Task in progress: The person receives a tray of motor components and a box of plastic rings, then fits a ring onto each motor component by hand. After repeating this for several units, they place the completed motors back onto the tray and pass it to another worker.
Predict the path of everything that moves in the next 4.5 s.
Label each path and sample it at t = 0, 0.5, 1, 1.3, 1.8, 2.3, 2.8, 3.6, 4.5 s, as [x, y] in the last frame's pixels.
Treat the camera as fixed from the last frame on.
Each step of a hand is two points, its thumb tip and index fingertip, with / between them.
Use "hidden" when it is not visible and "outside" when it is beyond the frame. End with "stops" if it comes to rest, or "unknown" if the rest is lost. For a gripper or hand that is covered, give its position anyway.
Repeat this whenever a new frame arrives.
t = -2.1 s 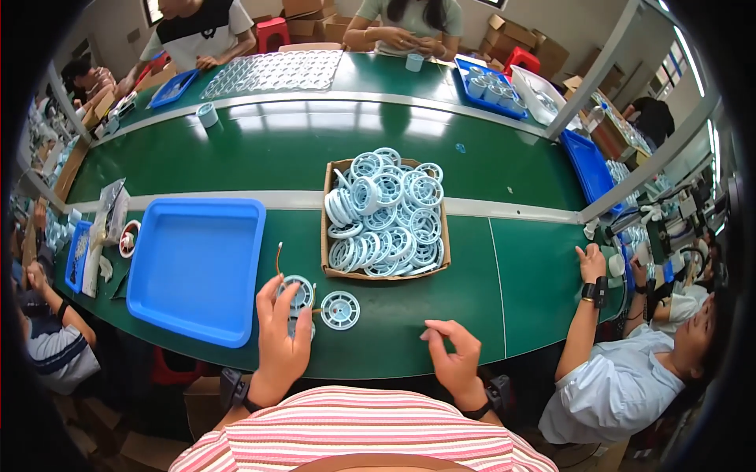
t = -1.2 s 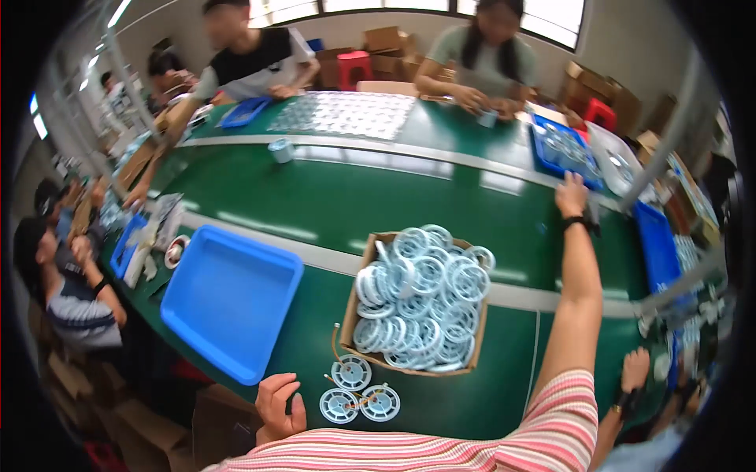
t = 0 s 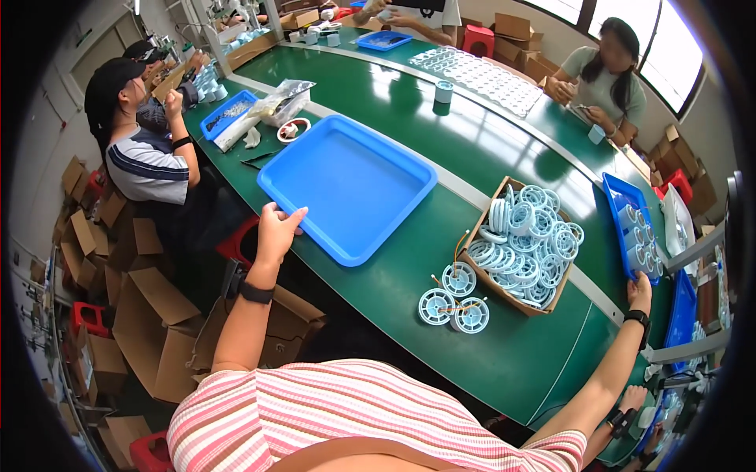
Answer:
light blue plastic tray: [346, 188] [349, 194] [283, 160] [227, 172] [195, 211] [263, 180] [579, 160] [616, 199] [616, 199]
dark blue plastic tray: [632, 229] [648, 246] [593, 206] [437, 157] [370, 192] [373, 186] stops
light blue motor unit: hidden hidden [619, 264] [520, 221] [419, 219] [375, 211] stops
light blue motor unit: hidden hidden [613, 227] [494, 177] [394, 196] [361, 187] stops
light blue motor unit: hidden hidden [603, 195] [468, 141] [375, 177] [359, 173] [341, 169] stops
light blue motor unit: hidden hidden [643, 253] [548, 193] [442, 195] [407, 193] stops
light blue motor unit: hidden hidden [645, 224] [538, 156] [429, 169] [400, 164] stops
light blue motor unit: hidden hidden [621, 183] [487, 116] [387, 157] [361, 150] stops
left hand: [302, 208]/[289, 205] [282, 192]/[288, 193] [216, 180]/[227, 172] [167, 213]/[173, 202] [158, 256]/[160, 247] [198, 219]/[205, 207] [415, 204]/[430, 201] [389, 219]/[385, 207] [291, 193]/[288, 192]
right hand: [639, 271]/[638, 274] [639, 288]/[638, 293] [626, 274]/[620, 275] [533, 222]/[517, 221] [435, 227]/[429, 226] [423, 238]/[424, 224] [608, 258]/[599, 253] [630, 253]/[626, 254] [612, 314]/[609, 303]

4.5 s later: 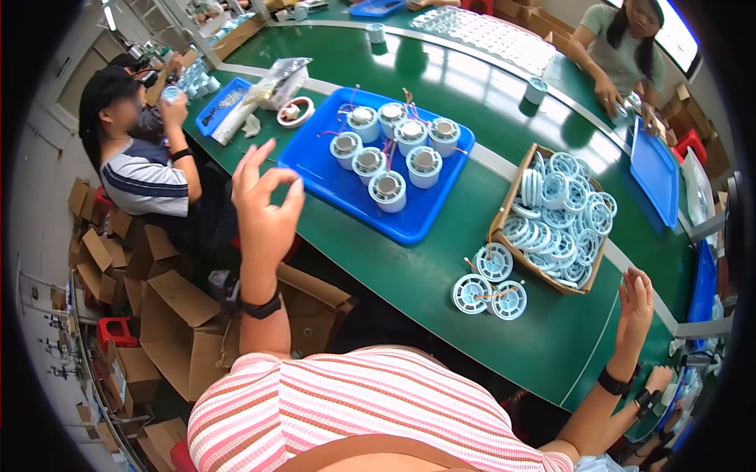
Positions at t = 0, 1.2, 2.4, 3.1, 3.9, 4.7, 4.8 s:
light blue motor unit: [387, 190] [391, 195] [409, 298] [429, 283] [464, 302] [494, 325] [495, 326]
light blue spoked ring: hidden hidden hidden hidden [519, 317] [499, 324] [500, 323]
light blue wired housing: [493, 262] [493, 262] [464, 215] [477, 173] stops
light blue wired housing: [508, 300] [508, 300] [469, 257] [486, 205] stops
light blue wired housing: [472, 294] [472, 294] [433, 247] [455, 217] stops
left hand: [294, 184]/[291, 184] [369, 207]/[401, 184] [392, 322]/[415, 276] [416, 307]/[432, 261] [452, 326]/[478, 286] [479, 342]/[507, 309] [478, 345]/[506, 313]
right hand: [641, 283]/[637, 271] [608, 296]/[606, 285] [465, 290]/[492, 253] [490, 286]/[494, 260] [534, 314]/[538, 303] [483, 346]/[526, 293] [485, 344]/[528, 293]

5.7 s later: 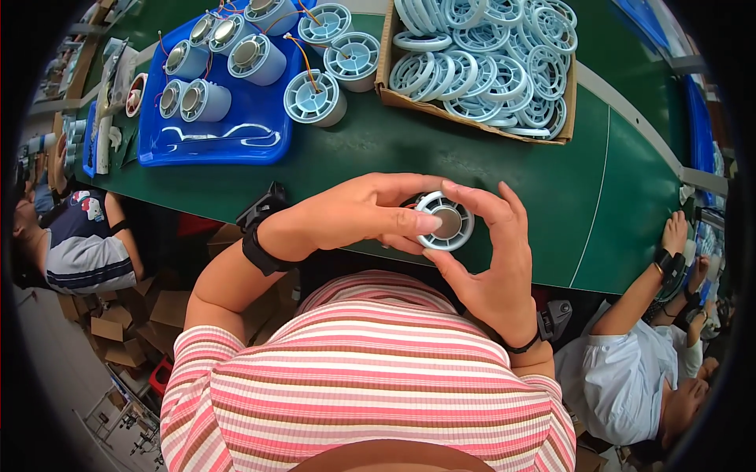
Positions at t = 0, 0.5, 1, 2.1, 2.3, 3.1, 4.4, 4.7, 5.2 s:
light blue motor unit: [444, 222] [463, 215] hidden hidden hidden hidden hidden hidden hidden
light blue motor unit: [206, 101] [206, 101] [207, 103] [351, 190] [357, 192] [355, 193] [345, 184] [352, 182] [366, 187]
light blue spoked ring: [444, 221] [462, 216] hidden hidden hidden hidden hidden hidden hidden
light blue spoked ring: hidden hidden hidden hidden hidden hidden [553, 13] [551, 12] [493, 202]
left hand: [433, 229]/[456, 188] [402, 192]/[408, 148] [199, 124]/[201, 80] [374, 209]/[355, 163] [369, 208]/[357, 159] [361, 204]/[354, 163] [363, 200]/[345, 149] [372, 199]/[362, 137] [380, 208]/[383, 143]
right hand: [436, 248]/[458, 193] [461, 230]/[468, 190] [597, 122]/[603, 105] outside outside outside [556, 25]/[552, 11] [553, 23]/[547, 8] [506, 175]/[488, 159]

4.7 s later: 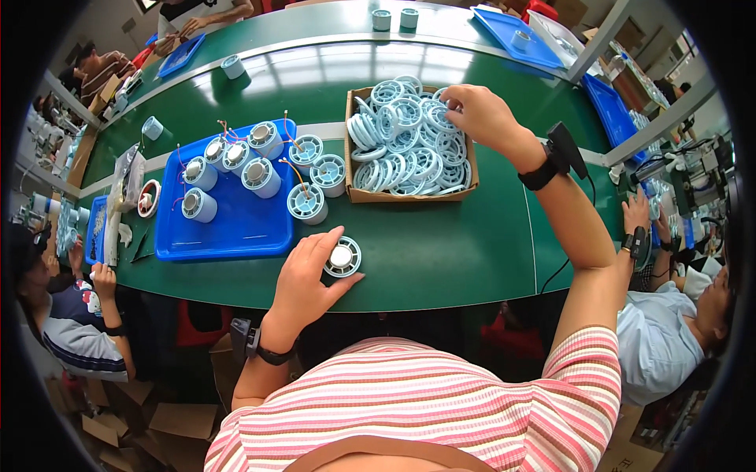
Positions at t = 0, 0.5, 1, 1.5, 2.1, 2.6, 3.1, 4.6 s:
light blue motor unit: [341, 257] [352, 258] [366, 267] [412, 271] [410, 269] [510, 221] [535, 208] hidden
light blue motor unit: [198, 205] [198, 205] [198, 205] [198, 205] [198, 205] [198, 205] [232, 207] [406, 268]
light blue spoked ring: [446, 104] [440, 243] [429, 257] [410, 265] [411, 267] [518, 218] [542, 205] hidden
left hand: [357, 276]/[343, 227] [365, 281]/[357, 229] [379, 294]/[375, 242] [415, 295]/[417, 247] [403, 261]/[414, 250] [222, 207]/[213, 181] [247, 233]/[231, 190] [403, 291]/[409, 245]
right hand: [453, 110]/[447, 100] [447, 229]/[431, 221] [433, 273]/[442, 231] [414, 294]/[420, 231] [415, 293]/[415, 241] [505, 233]/[523, 200] [421, 167]/[409, 157] [403, 290]/[409, 236]

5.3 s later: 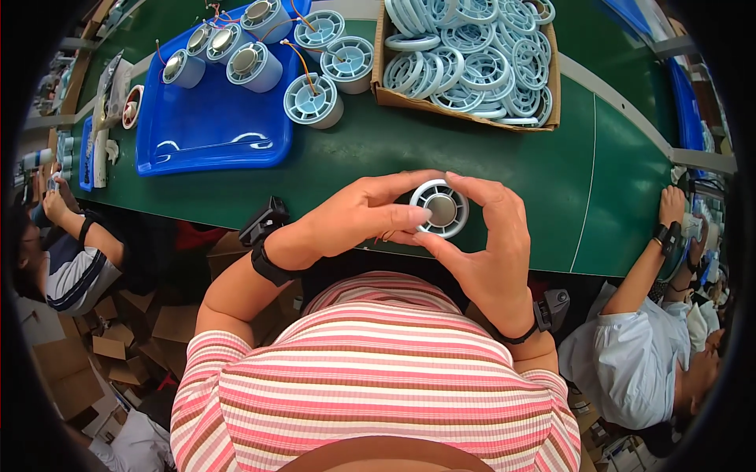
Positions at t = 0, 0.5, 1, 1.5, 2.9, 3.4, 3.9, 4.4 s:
light blue motor unit: [438, 210] [466, 203] [624, 189] [624, 189] hidden hidden hidden hidden
light blue motor unit: [254, 67] [254, 67] [249, 94] [344, 187] [394, 193] [428, 192] [435, 200] [434, 205]
light blue spoked ring: [439, 209] [470, 204] [636, 191] hidden hidden hidden hidden hidden
light blue spoked ring: hidden hidden hidden [482, 89] [451, 192] [433, 196] [437, 199] [435, 204]
left hand: [421, 227]/[441, 179] [394, 181]/[403, 153] [249, 114]/[263, 65] [334, 197]/[341, 138] [394, 218]/[402, 154] [427, 225]/[439, 163] [428, 231]/[448, 168] [425, 207]/[442, 172]
right hand: [428, 235]/[451, 183] [466, 219]/[496, 175] [515, 97]/[515, 81] [509, 87]/[512, 75] [429, 212]/[440, 179] [430, 223]/[466, 155] [435, 230]/[449, 165] [435, 231]/[442, 176]

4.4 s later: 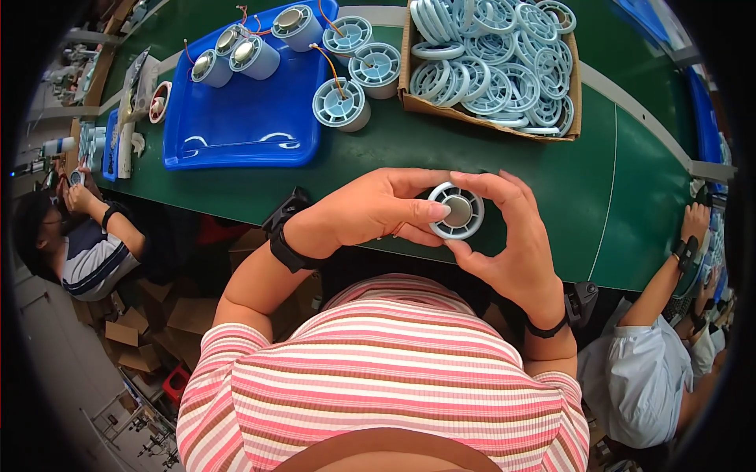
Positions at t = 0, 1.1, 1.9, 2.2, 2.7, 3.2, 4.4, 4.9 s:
light blue motor unit: [455, 211] [621, 182] stops
light blue motor unit: [254, 57] [262, 88] [409, 199] [401, 203] [450, 205] [451, 207] [547, 187] [621, 176]
light blue motor unit: [210, 68] [210, 68] [210, 68] [210, 68] [210, 68] [210, 68] hidden [188, 78]
light blue spoked ring: [456, 210] [630, 184] stops
light blue spoked ring: hidden hidden [484, 174] [478, 176] [451, 204] [453, 206] [553, 185] hidden
left hand: [447, 210]/[464, 179] [262, 106]/[258, 62] [407, 224]/[414, 167] [400, 230]/[409, 158] [443, 235]/[458, 176] [443, 233]/[464, 180] [245, 67]/[232, 42] [204, 89]/[176, 60]
right hand: [455, 236]/[464, 180] [560, 119]/[560, 96] [464, 200]/[487, 182] [476, 204]/[487, 163] [447, 231]/[458, 177] [444, 235]/[452, 178] [537, 192]/[552, 155] [597, 147]/[610, 130]

